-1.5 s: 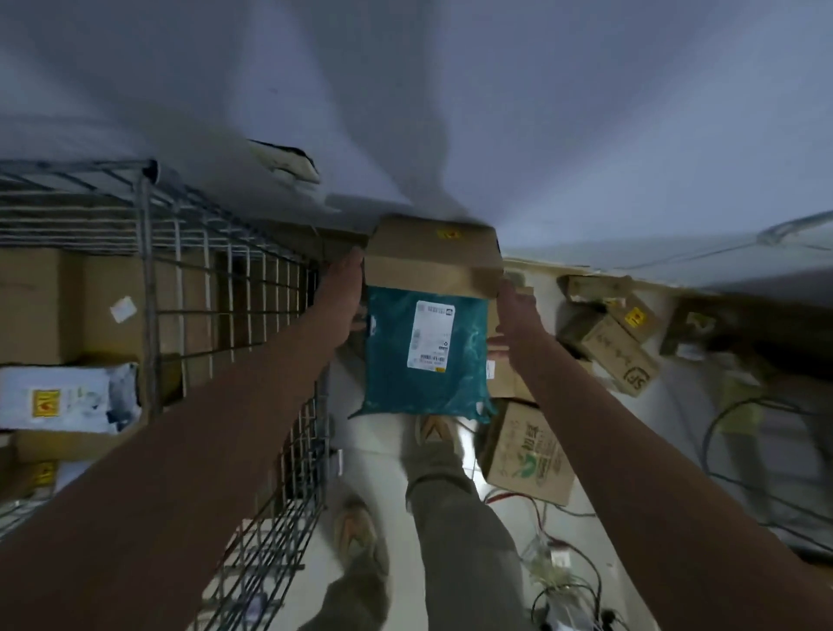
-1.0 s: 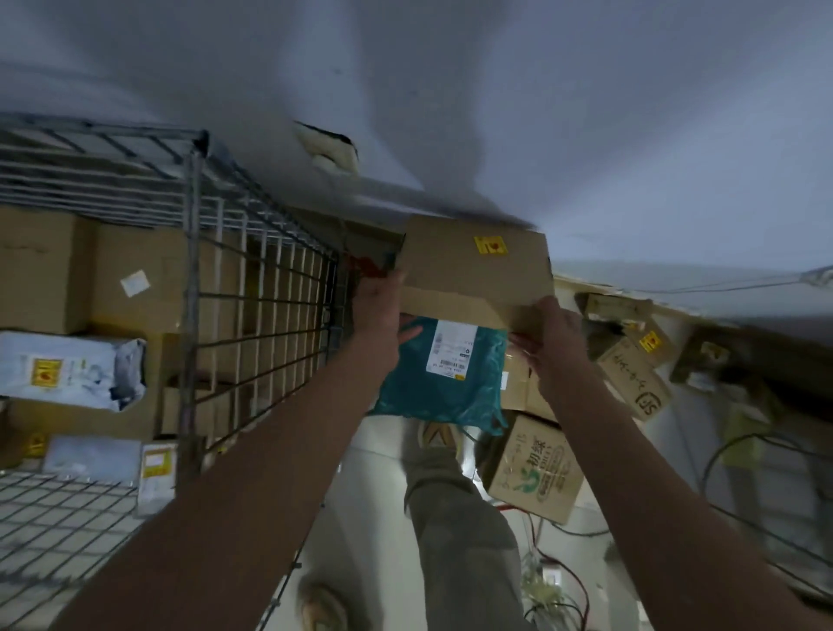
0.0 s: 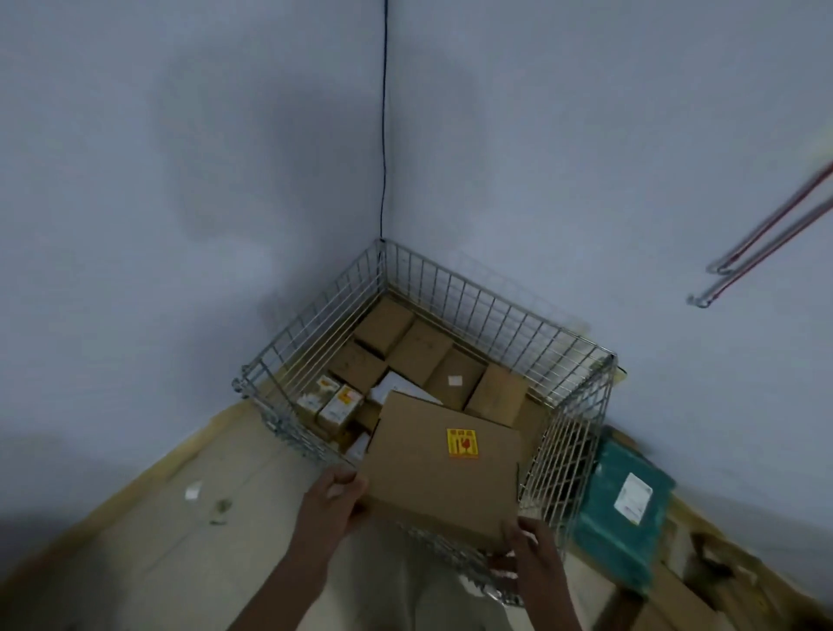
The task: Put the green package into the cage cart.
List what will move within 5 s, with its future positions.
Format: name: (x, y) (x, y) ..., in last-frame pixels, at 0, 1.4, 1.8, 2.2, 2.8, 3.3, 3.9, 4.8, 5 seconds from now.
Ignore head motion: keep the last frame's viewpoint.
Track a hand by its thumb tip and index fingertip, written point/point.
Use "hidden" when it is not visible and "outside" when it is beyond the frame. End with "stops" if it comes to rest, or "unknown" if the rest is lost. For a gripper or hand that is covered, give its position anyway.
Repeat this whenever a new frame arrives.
flat cardboard box with yellow sticker: (442, 468) (354, 380) (360, 364) stops
left hand: (363, 482)/(361, 487) (354, 381)/(348, 389) (350, 365)/(348, 373) (351, 384)/(357, 371) outside outside outside (773, 626)/(721, 601) (744, 553)/(716, 565)
right hand: (504, 523)/(507, 527) (375, 396)/(378, 401) (376, 380)/(393, 389) (377, 423)/(396, 427) outside outside outside outside outside

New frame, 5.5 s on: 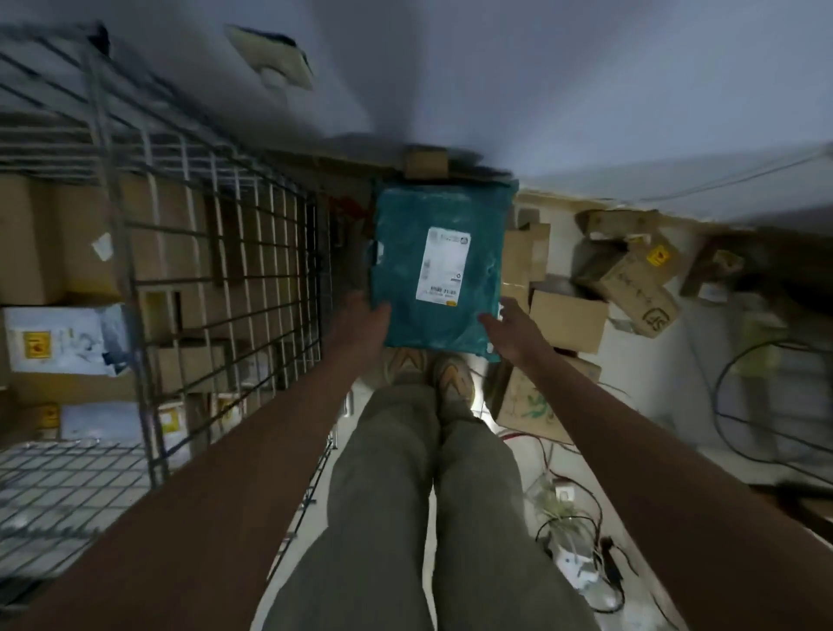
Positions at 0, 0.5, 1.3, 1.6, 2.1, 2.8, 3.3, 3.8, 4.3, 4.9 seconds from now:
green plastic package: (439, 265) (449, 274) outside outside outside outside (5, 227) outside stops
left hand: (387, 302)/(376, 308) (408, 296)/(403, 290) unknown

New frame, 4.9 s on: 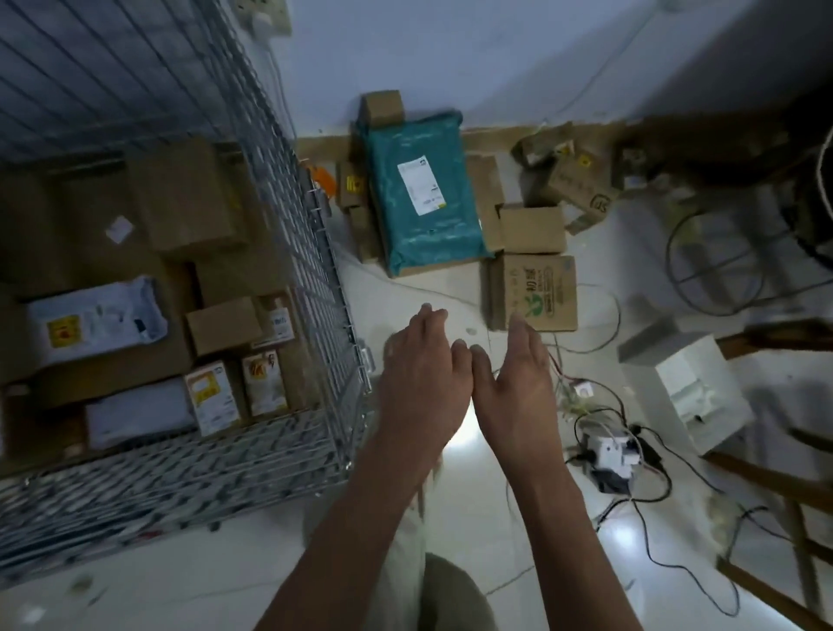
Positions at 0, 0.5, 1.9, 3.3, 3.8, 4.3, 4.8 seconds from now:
green plastic package: (422, 193) (422, 193) (478, 234) outside outside outside outside
left hand: (453, 341)/(441, 313) (449, 222)/(436, 225) (435, 213)/(424, 248) unknown
right hand: (475, 347)/(515, 314) (482, 215)/(488, 217) (520, 232)/(530, 233) unknown

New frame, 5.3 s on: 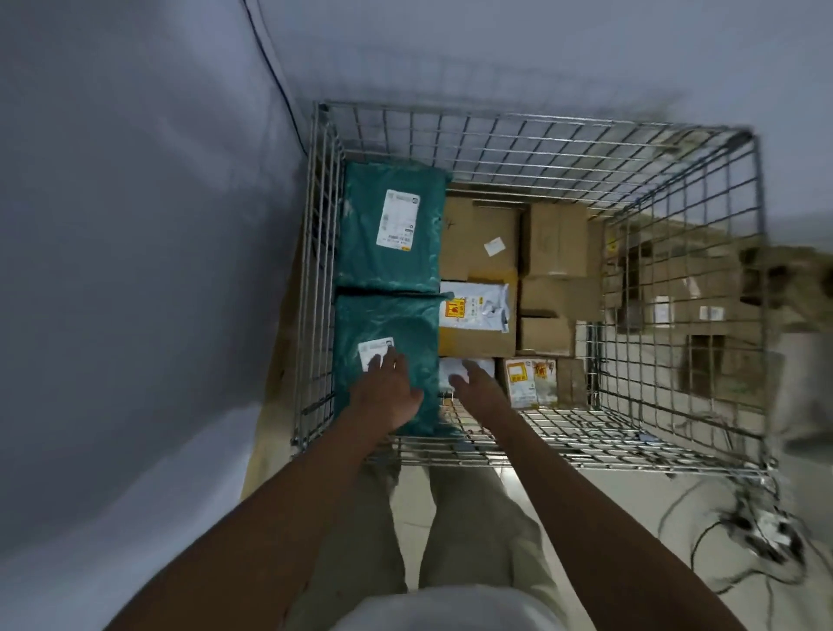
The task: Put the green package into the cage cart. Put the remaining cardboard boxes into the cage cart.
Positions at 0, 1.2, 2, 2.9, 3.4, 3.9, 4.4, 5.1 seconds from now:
cardboard box with green logo: (729, 371) (729, 371) (729, 371) (724, 373) outside outside outside (484, 427)
left hand: (418, 385)/(399, 349) outside outside (750, 366)/(716, 365) outside outside outside (428, 479)/(410, 454)
right hand: (452, 378)/(465, 364) outside outside (774, 385)/(760, 392) outside outside outside (593, 482)/(564, 456)

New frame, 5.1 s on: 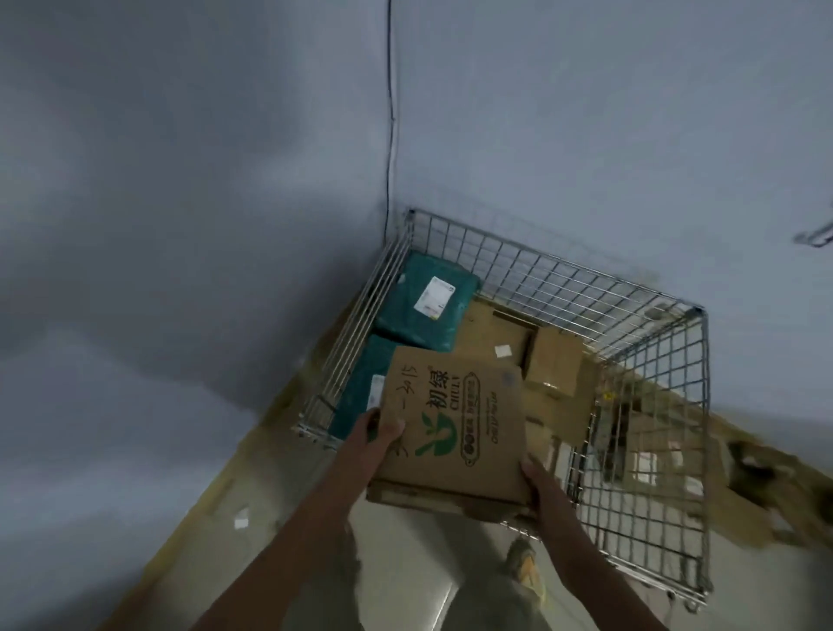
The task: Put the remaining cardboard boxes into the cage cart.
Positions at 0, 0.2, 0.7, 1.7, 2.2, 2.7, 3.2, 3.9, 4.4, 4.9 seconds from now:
cardboard box with green logo: (452, 429) (424, 404) (498, 398) (505, 331) stops
left hand: (402, 419)/(393, 413) (378, 384)/(371, 381) (466, 366)/(456, 369) (490, 364)/(483, 342) (512, 382)/(511, 358) (611, 517)/(609, 482) outside outside (809, 522)/(775, 505) (652, 458)/(638, 457)
right hand: (517, 454)/(505, 458) (477, 441)/(465, 437) (541, 425)/(535, 425) (534, 336)/(533, 345) (553, 391)/(570, 391) (626, 545)/(657, 544) outside outside outside (718, 485)/(720, 485)

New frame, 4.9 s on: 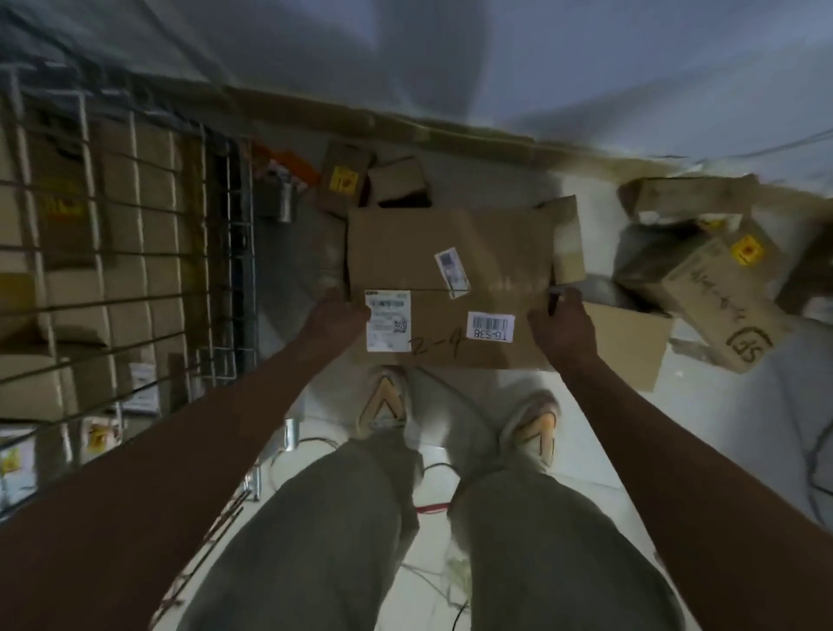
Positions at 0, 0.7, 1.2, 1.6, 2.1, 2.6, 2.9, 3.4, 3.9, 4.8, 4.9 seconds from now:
large cardboard box marked 2-4: (450, 286) hidden hidden hidden hidden hidden outside outside hidden hidden hidden

